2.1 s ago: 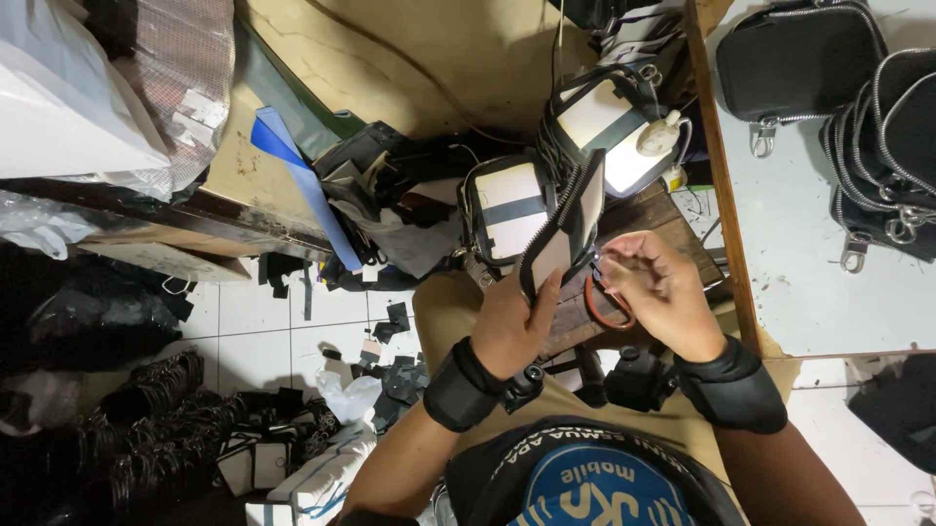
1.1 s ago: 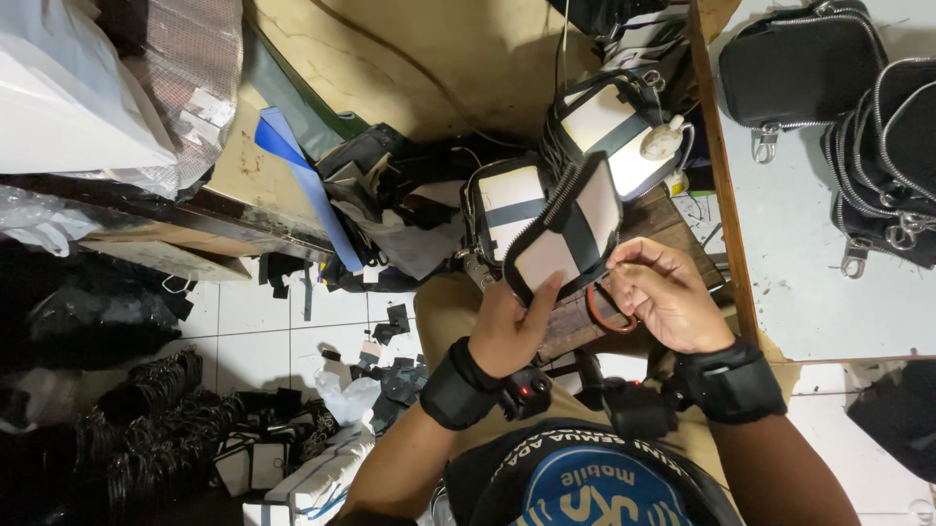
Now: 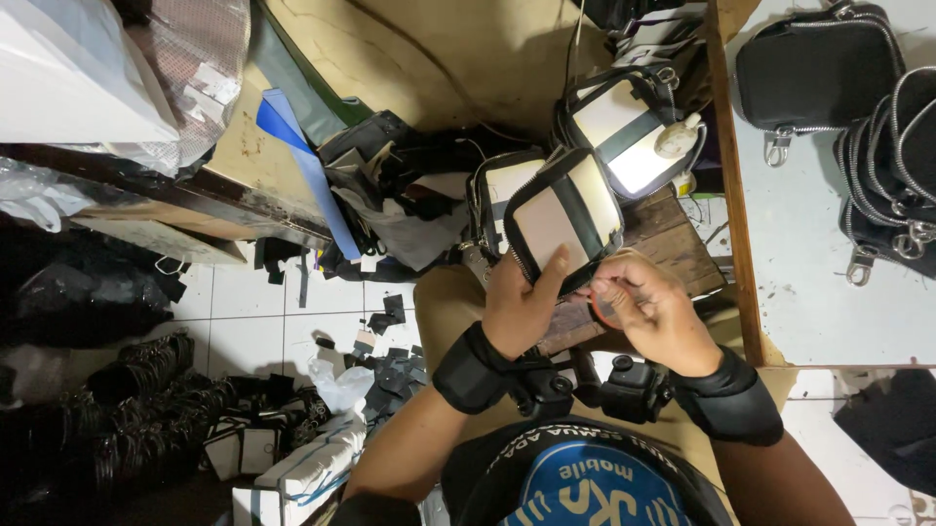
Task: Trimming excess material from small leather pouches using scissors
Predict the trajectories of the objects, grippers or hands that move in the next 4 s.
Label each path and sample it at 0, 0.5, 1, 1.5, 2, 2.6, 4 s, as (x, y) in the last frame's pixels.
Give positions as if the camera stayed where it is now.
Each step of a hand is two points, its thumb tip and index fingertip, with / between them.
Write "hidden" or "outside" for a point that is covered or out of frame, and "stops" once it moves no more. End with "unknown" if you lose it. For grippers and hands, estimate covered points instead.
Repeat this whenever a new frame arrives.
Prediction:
left hand: (570, 247)/(564, 256) (580, 253)/(563, 266) (577, 245)/(558, 265) (563, 232)/(555, 258) (551, 235)/(548, 255) (566, 249)/(550, 263) (546, 251)/(535, 266)
right hand: (595, 283)/(590, 288) (599, 275)/(596, 275) (598, 275)/(591, 271) (604, 275)/(599, 271) (613, 270)/(607, 268) (600, 276)/(593, 265) (605, 279)/(603, 271)

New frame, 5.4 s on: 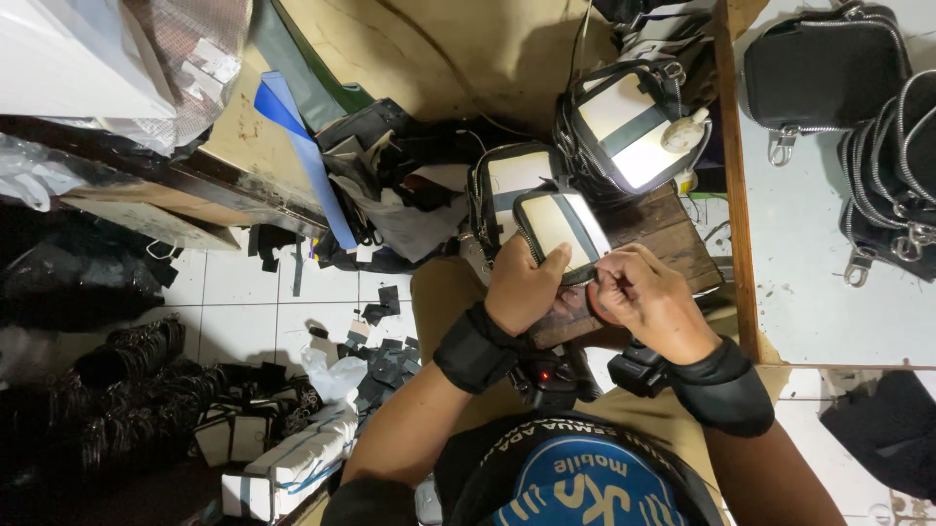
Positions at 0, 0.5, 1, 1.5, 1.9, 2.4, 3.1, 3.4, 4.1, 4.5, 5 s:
black zippered pouch with cream striped panel: (560, 235) (556, 236) (557, 233) (529, 209) (531, 209) (498, 196) (521, 189) (522, 189) (531, 192) (521, 194) (516, 198)
orange-handled scissors: (601, 282) (600, 285) (602, 283) (604, 264) (597, 262) (635, 286) (632, 308) (633, 308) (625, 304) (642, 292) (614, 301)
left hand: (553, 249)/(546, 266) (560, 253)/(547, 264) (545, 243)/(540, 258) (534, 224)/(533, 238) (535, 220)/(534, 232) (504, 206)/(498, 239) (531, 214)/(538, 229) (529, 215)/(538, 217) (525, 219)/(530, 224) (522, 217)/(526, 228) (521, 220)/(490, 261)
right hand: (600, 279)/(598, 271) (604, 276)/(599, 273) (616, 268)/(612, 260) (616, 288)/(629, 274) (610, 303)/(621, 270) (631, 326)/(628, 290) (667, 331)/(604, 326) (666, 332)/(602, 327) (664, 310)/(610, 319) (638, 338)/(631, 299) (606, 337)/(612, 288)

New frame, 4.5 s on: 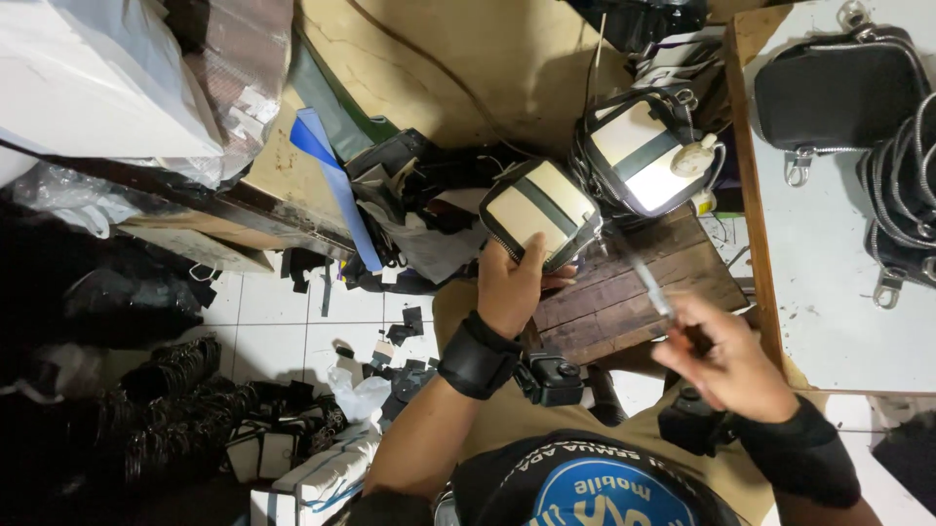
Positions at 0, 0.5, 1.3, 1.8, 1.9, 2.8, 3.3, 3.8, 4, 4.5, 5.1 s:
orange-handled scissors: (664, 307) (636, 316) (651, 306) (650, 302) (650, 300) (653, 297) (652, 301) (661, 301) (659, 299) (648, 300) (651, 303)
left hand: (541, 236)/(546, 246) (539, 239)/(510, 279) (535, 241)/(550, 245) (547, 250)/(561, 249) (543, 248)/(558, 259) (541, 248)/(560, 271) (545, 252)/(557, 240) (554, 261)/(563, 248) (551, 262)/(566, 246) (576, 260)/(576, 250) (554, 262)/(560, 239)
right hand: (661, 353)/(653, 314) (629, 352)/(634, 303) (653, 341)/(657, 297) (649, 335)/(659, 292) (649, 333)/(659, 292) (655, 331)/(664, 286) (659, 339)/(659, 291) (661, 332)/(668, 286) (662, 332)/(666, 288) (641, 332)/(646, 292) (645, 332)/(653, 294)

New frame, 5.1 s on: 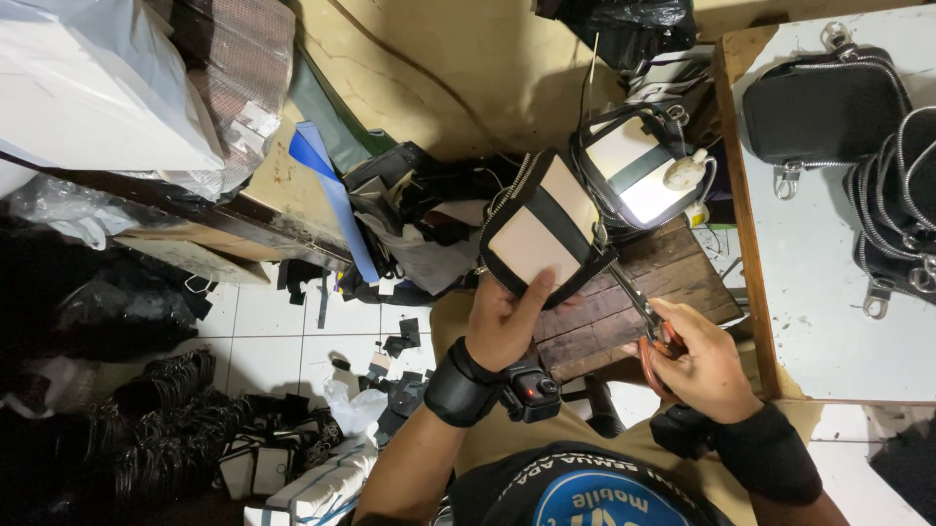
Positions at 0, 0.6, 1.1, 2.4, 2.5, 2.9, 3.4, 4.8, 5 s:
black zippered pouch with cream striped panel: (547, 228) (544, 232) (570, 257) (567, 298) (567, 299) (571, 308) (567, 314) (577, 316) (580, 318)
orange-handled scissors: (648, 314) (647, 315) (653, 285) (652, 315) (648, 318) (643, 317) (644, 322) stops
left hand: (552, 275)/(558, 252) (569, 275)/(574, 276) (561, 271)/(566, 271) (541, 265)/(527, 265) (541, 264)/(528, 261) (549, 269)/(536, 273) (550, 273)/(534, 271) (559, 272)/(562, 289) (556, 268)/(546, 294)
right hand: (642, 344)/(650, 305) (644, 342)/(650, 304) (659, 305)/(668, 279) (636, 345)/(652, 303) (647, 344)/(651, 303) (646, 345)/(646, 306) (650, 348)/(642, 310) stops

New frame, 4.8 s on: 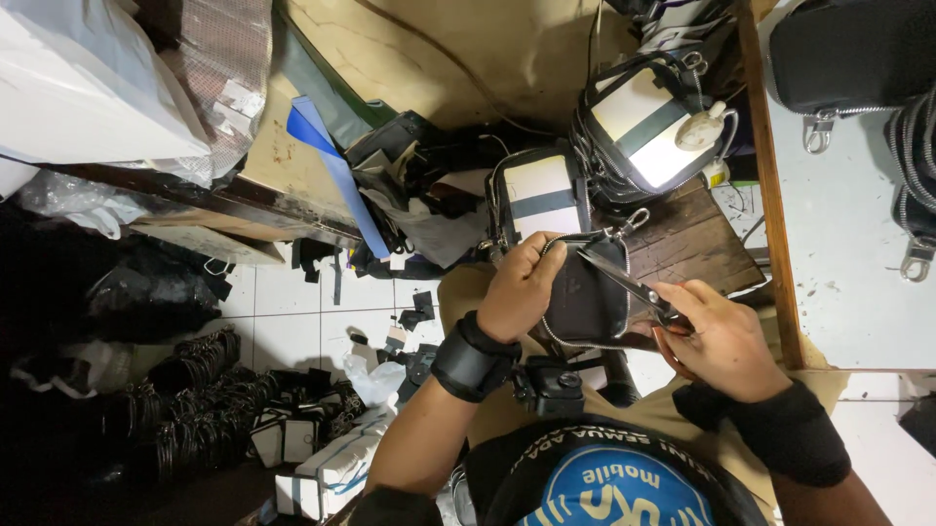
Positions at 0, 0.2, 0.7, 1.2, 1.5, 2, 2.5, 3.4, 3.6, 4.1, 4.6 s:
black zippered pouch with cream striped panel: (584, 291) (587, 293) (587, 303) (588, 304) (576, 297) (579, 300) (581, 292) (596, 309) (591, 307) (614, 277) (649, 270)
orange-handled scissors: (651, 300) (653, 297) (654, 296) (660, 302) (663, 302) (657, 294) (678, 297) (659, 248) (651, 243) (670, 277) (732, 256)
left hand: (564, 245)/(568, 263) (560, 241)/(550, 269) (565, 242)/(556, 267) (556, 238)/(534, 265) (543, 231)/(530, 264) (549, 235)/(534, 266) (540, 229)/(517, 260) (568, 245)/(571, 266) (574, 245)/(575, 267) (568, 239)/(570, 257) (590, 249)/(572, 235)
right hand: (659, 328)/(649, 286) (660, 326)/(654, 284) (659, 326)/(655, 282) (664, 324)/(656, 290) (660, 334)/(660, 290) (664, 324)/(662, 282) (647, 345)/(668, 290) (641, 260)/(654, 233) (616, 268)/(635, 236) (615, 314)/(655, 258) (678, 270)/(710, 263)

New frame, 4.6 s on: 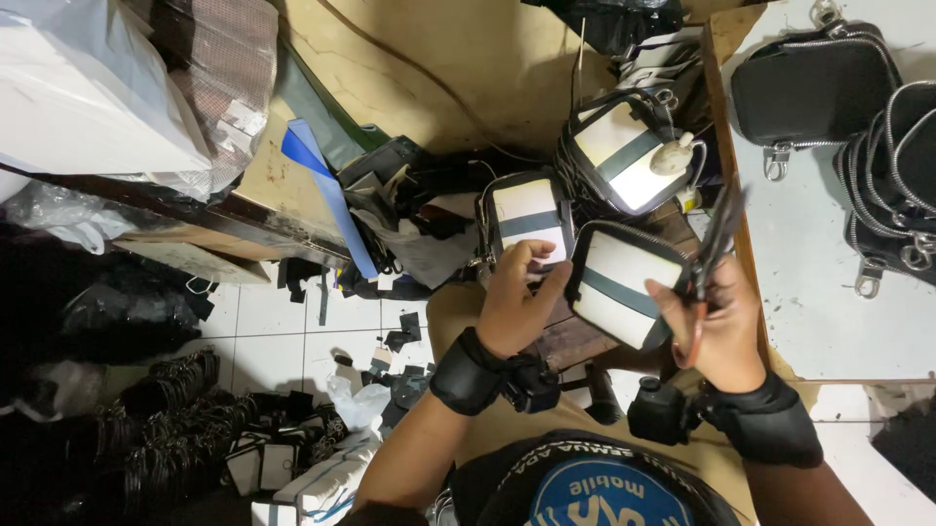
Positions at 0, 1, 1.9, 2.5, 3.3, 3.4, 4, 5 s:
black zippered pouch with cream striped panel: (626, 286) (615, 291) (595, 287) (596, 286) (605, 312) (605, 314) (597, 317) (597, 327)
orange-handled scissors: (702, 273) (705, 257) (641, 268) (653, 265) (660, 262) (646, 265) (652, 269) (627, 273)
left hand: (570, 265)/(554, 252) (578, 286)/(575, 272) (601, 308)/(596, 282) (599, 302)/(594, 278) (594, 302)/(592, 274) (593, 306)/(592, 274) (586, 305)/(589, 274) (595, 310)/(600, 279)
right hand: (653, 286)/(682, 280) (659, 258)/(693, 243) (604, 282)/(623, 270) (608, 276)/(634, 256) (617, 270)/(641, 254) (607, 273)/(628, 257) (614, 279)/(626, 266) (616, 285)/(628, 265)

